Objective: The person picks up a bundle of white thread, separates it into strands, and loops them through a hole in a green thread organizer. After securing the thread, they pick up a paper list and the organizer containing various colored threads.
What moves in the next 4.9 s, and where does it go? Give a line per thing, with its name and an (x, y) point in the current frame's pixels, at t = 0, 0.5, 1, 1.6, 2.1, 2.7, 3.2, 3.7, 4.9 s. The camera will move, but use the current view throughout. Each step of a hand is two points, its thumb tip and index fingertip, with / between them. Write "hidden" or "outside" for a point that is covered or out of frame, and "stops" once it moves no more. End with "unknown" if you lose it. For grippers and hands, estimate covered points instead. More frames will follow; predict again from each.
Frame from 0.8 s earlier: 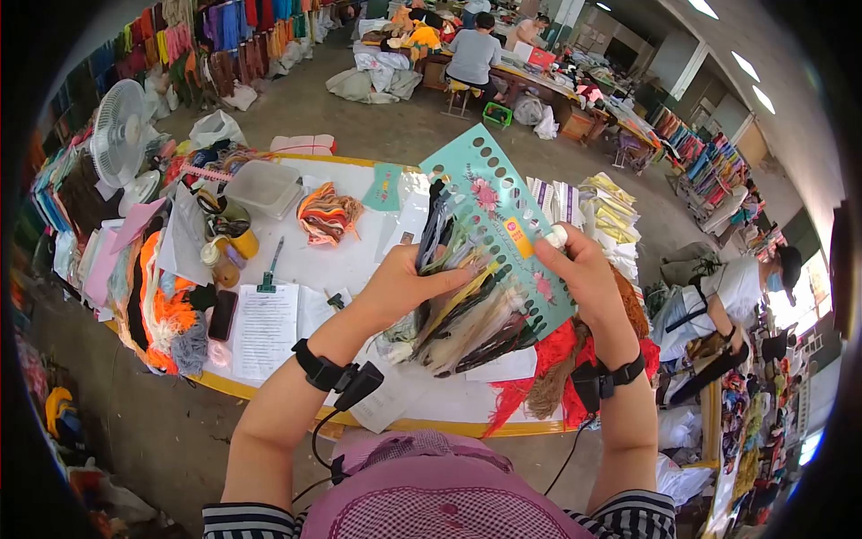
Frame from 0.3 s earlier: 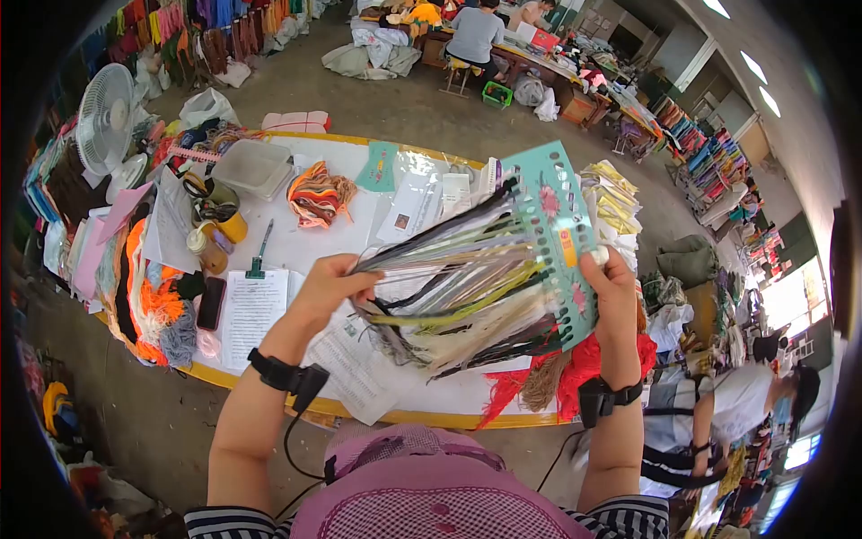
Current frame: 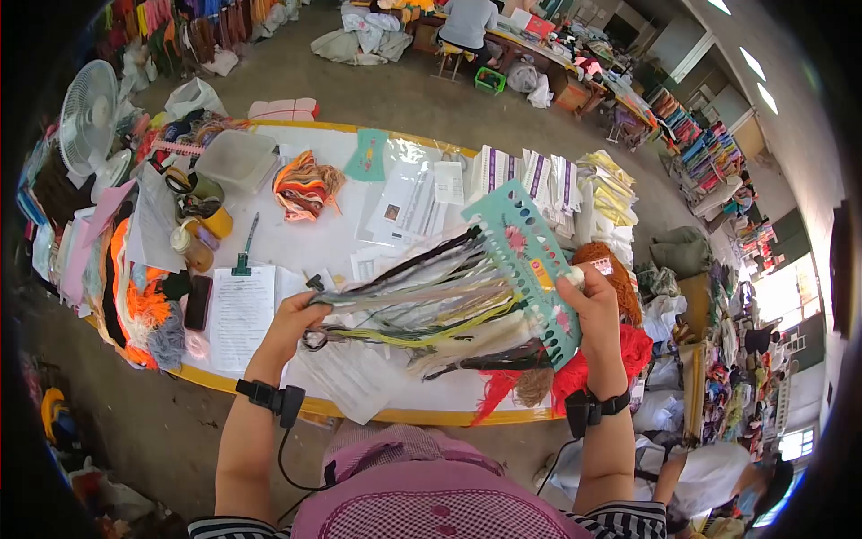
printed paper list: (347, 373) (347, 373) (347, 373) (347, 373) (340, 355) (424, 331) (633, 424) outside (699, 488)
small white thread bundle: (575, 276) (549, 282) (544, 288) (549, 289) (537, 315) hidden hidden (591, 422) hidden
left hand: (325, 306)/(330, 308) (461, 296)/(465, 285) (447, 300)/(450, 294) (337, 343)/(318, 335) (334, 373)/(297, 363) (337, 362)/(338, 338) (424, 330)/(447, 317) (394, 239)/(425, 228) (652, 416)/(672, 411)
right hand: (559, 280)/(561, 277) (532, 288)/(533, 286) (526, 295)/(528, 291) (535, 297)/(537, 285) (524, 325)/(527, 310) (509, 333)/(506, 317) (473, 354)/(492, 321) (584, 430)/(596, 383) (609, 469)/(614, 452)

